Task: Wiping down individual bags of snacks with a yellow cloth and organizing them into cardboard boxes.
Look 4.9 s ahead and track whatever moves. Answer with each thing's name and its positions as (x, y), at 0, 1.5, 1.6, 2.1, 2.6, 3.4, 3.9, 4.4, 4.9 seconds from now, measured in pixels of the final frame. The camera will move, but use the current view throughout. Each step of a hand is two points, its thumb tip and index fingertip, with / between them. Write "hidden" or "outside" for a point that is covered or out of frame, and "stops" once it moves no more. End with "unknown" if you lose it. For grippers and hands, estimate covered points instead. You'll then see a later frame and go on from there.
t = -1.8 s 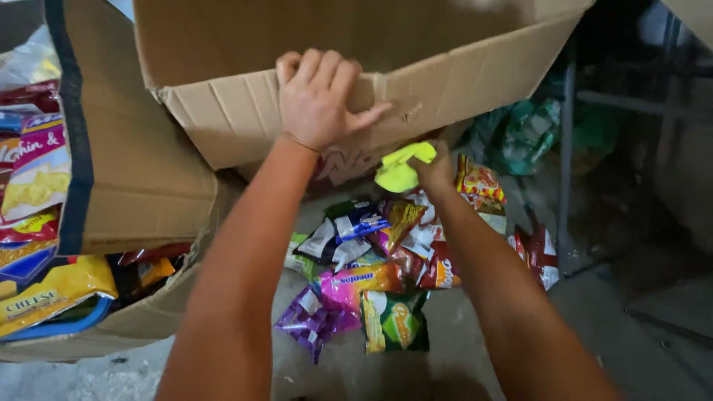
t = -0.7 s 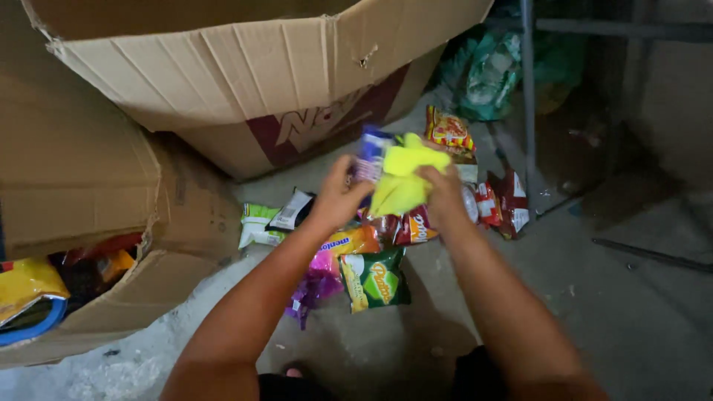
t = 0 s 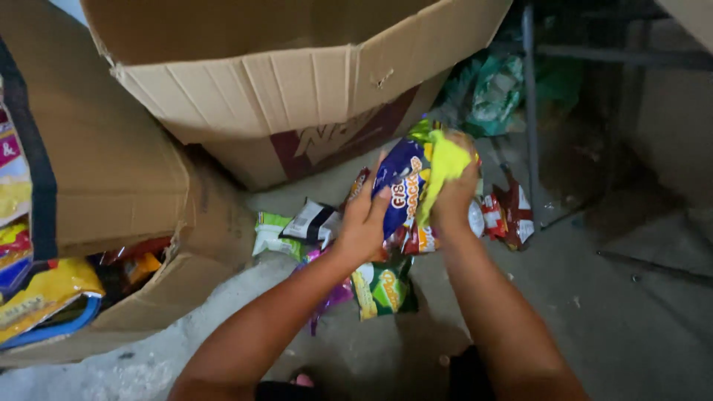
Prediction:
yellow cloth: (443, 167) (420, 177) (430, 168) (438, 127) (416, 136) (422, 142) (418, 197) (369, 251) (357, 238)
blue and green fish cracker bag: (402, 184) (306, 154) (300, 129) (402, 188) (407, 190) (388, 138) (341, 158) (297, 160) (247, 18)
left hand: (388, 189)/(382, 154) (222, 127)/(219, 96) (213, 142)/(172, 82) (401, 195)/(387, 150) (416, 191)/(399, 109) (399, 130)/(352, 64) (326, 183)/(305, 144) (278, 199)/(222, 167) (225, 39)/outside
right hand: (447, 153)/(450, 136) (335, 165)/(350, 108) (341, 160)/(368, 104) (417, 103)/(408, 85) (405, 104)/(393, 74) (400, 113)/(408, 53) (388, 178)/(401, 162) (383, 187)/(385, 152) (267, 56)/outside

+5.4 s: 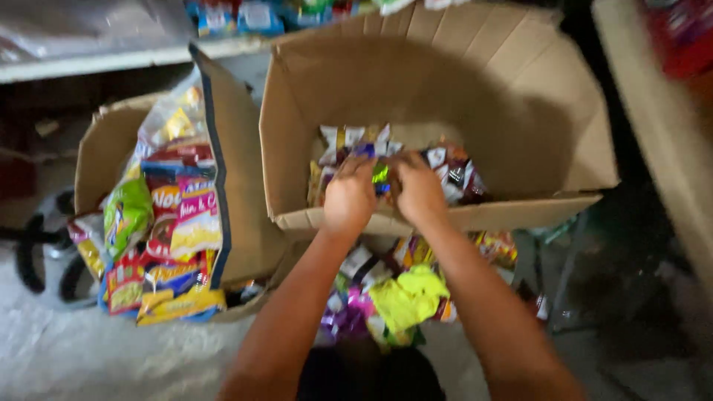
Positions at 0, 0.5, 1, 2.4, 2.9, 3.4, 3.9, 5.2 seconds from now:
yellow cloth: (408, 297) (408, 297) (409, 289) (467, 268) (438, 276) (430, 270) (444, 284) (380, 290)
black Piattos chip bag: (364, 267) (364, 267) (373, 271) (396, 259) (392, 290) (385, 290) (395, 291) hidden
left hand: (365, 177)/(374, 158) (369, 275)/(377, 259) (368, 274)/(351, 253) (398, 289)/(371, 250) (411, 332)/(388, 284) (406, 330)/(382, 280) (397, 337)/(378, 289) (383, 280)/(405, 283)
right hand: (397, 180)/(388, 164) (448, 268)/(448, 257) (392, 317)/(403, 277) (465, 283)/(492, 254) (439, 297)/(447, 280) (425, 300)/(443, 281) (451, 305)/(473, 282) (385, 324)/(396, 307)

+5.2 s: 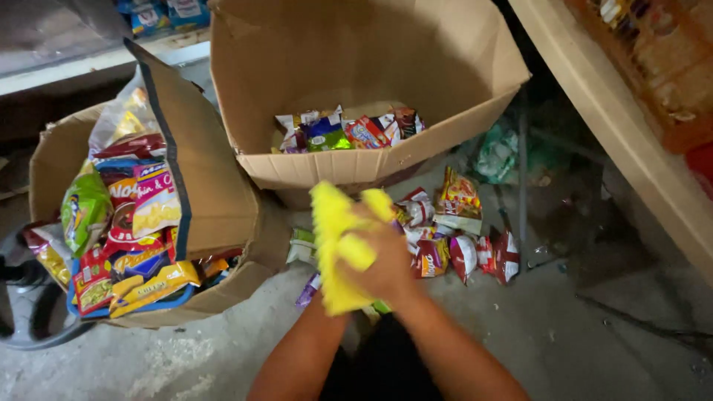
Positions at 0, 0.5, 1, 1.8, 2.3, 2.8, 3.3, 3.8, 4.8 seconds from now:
yellow cloth: (343, 247) (409, 248) (377, 247) (377, 247) (377, 247) (377, 247) (384, 244) (392, 252) (319, 218)
black Piattos chip bag: hidden (345, 246) (347, 124) (316, 115) (334, 106) (344, 111) stops
light green and white snack bag: (301, 246) (301, 246) (301, 246) (301, 246) (301, 246) (301, 246) (301, 246) (325, 257) (305, 234)
left hand: (346, 240)/(366, 238) (309, 225)/(356, 225) (320, 89)/(339, 84) (301, 137)/(290, 81) (311, 138)/(315, 134) (323, 107)/(317, 110) (338, 252)/(341, 239) (324, 268)/(326, 241) (314, 221)/(321, 197)
right hand: (340, 258)/(346, 239) (408, 245)/(421, 223) (348, 143)/(373, 76) (346, 131)/(335, 89) (353, 107)/(345, 90) (360, 137)/(352, 126) (370, 264)/(371, 222) (385, 280)/(389, 240) (301, 232)/(310, 210)

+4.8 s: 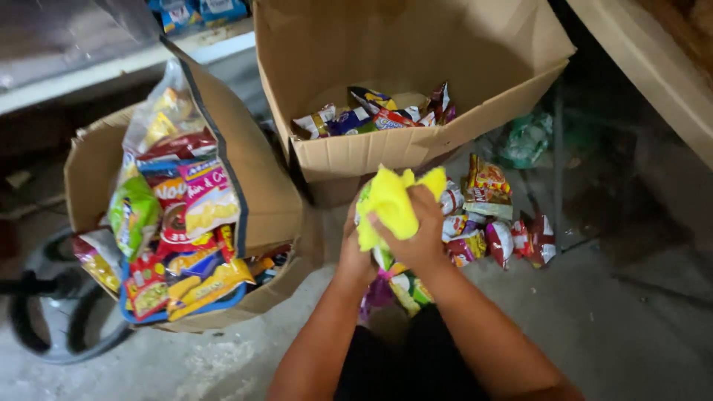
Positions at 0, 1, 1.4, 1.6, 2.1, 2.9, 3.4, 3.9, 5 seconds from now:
yellow cloth: (392, 205) (507, 145) (466, 160) (457, 195) (474, 181) (447, 183) (441, 247) stops
light green and white snack bag: (369, 223) (446, 209) (452, 216) (424, 180) (433, 214) (419, 207) (414, 146) (393, 83) (412, 130)
large open cardboard box: (401, 84) (401, 84) (401, 84) (401, 84) (401, 84) (401, 84) (401, 84) (401, 84) (421, 112)
left hand: (373, 210)/(377, 186) (421, 206)/(450, 190) (445, 225)/(422, 175) (441, 209)/(400, 164) (425, 236)/(417, 190) (441, 232)/(401, 197) (403, 156)/(389, 132) (388, 109)/(353, 86) (381, 213)/(377, 209)
right hand: (372, 220)/(381, 198) (494, 155)/(498, 146) (473, 178)/(468, 161) (466, 205)/(446, 181) (452, 204)/(462, 170) (449, 204)/(458, 184) (455, 183)/(490, 125) (400, 122)/(429, 65) (441, 219)/(446, 206)

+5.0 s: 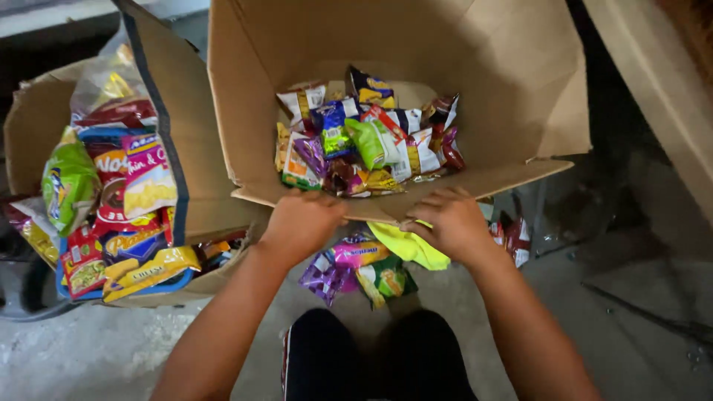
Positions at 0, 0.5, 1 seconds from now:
yellow cloth: (410, 245) (404, 220) (404, 223)
large open cardboard box: (396, 106) (373, 107) (373, 107)
left hand: (338, 222)/(335, 215) (345, 189)/(342, 151) (356, 260)/(357, 247)
right hand: (404, 233)/(411, 218) (410, 228)/(422, 206) (403, 247)/(403, 234)

